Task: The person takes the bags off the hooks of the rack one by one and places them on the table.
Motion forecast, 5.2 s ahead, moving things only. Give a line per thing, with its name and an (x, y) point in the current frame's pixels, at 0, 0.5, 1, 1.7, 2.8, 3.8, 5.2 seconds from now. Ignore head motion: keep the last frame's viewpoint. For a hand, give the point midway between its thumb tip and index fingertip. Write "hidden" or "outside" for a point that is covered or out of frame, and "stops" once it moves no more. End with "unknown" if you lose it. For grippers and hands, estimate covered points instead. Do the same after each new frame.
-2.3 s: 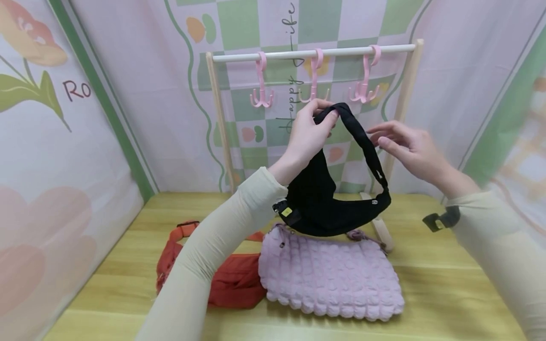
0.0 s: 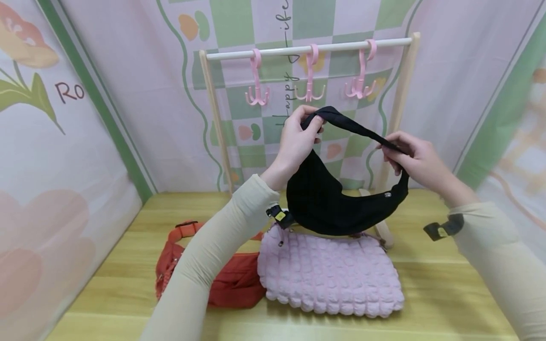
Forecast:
black crescent shoulder bag: (339, 211) (347, 211) (353, 209) (359, 211) (371, 207) (377, 205) (391, 214)
left hand: (334, 114) (331, 118) (332, 123) (334, 128) (335, 137) (333, 144) (339, 149)
right hand: (392, 150) (404, 143) (412, 142) (423, 141) (436, 140) (452, 144) (479, 147)

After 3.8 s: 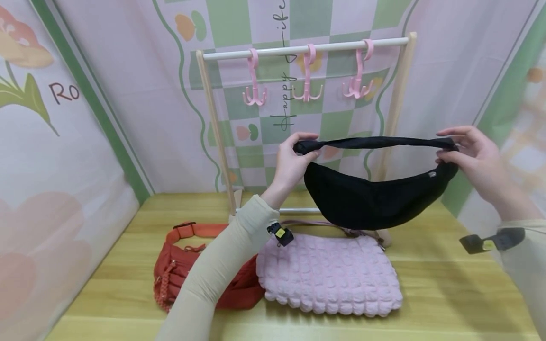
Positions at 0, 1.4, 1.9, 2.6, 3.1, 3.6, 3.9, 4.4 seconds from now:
black crescent shoulder bag: (375, 205) (389, 213) (399, 218) (411, 228) (420, 238) (425, 248) (427, 254) (435, 263)
left hand: (331, 143) (337, 148) (343, 151) (354, 159) (360, 168) (363, 177) (363, 182) (366, 188)
right hand: (449, 143) (476, 146) (481, 149) (490, 159) (495, 168) (493, 178) (492, 184) (495, 188)

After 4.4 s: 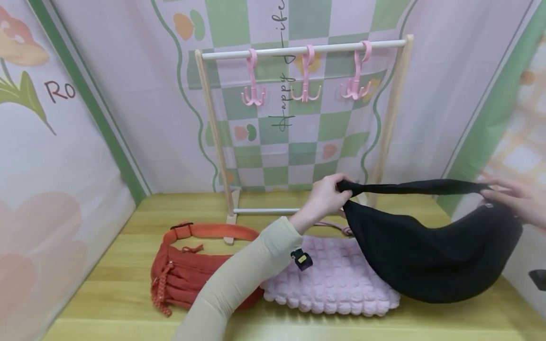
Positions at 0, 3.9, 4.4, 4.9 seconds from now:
black crescent shoulder bag: (432, 262) (416, 289) stops
left hand: (364, 188) (350, 222) stops
right hand: (490, 188) (460, 235) unknown

